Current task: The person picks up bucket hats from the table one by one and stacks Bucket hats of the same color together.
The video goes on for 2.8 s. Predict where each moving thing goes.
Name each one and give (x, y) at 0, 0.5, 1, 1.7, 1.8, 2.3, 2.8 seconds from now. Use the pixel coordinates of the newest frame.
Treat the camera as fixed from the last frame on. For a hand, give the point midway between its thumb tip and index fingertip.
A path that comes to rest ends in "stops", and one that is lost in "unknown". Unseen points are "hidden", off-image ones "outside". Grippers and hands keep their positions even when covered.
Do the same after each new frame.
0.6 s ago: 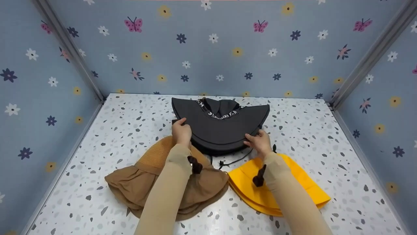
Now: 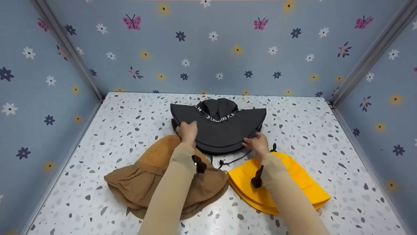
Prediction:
left hand: (186, 118) (189, 121) (188, 121) (209, 134) (209, 134) (210, 137) (209, 139)
right hand: (246, 132) (247, 134) (248, 130) (233, 140) (233, 140) (239, 143) (239, 144)

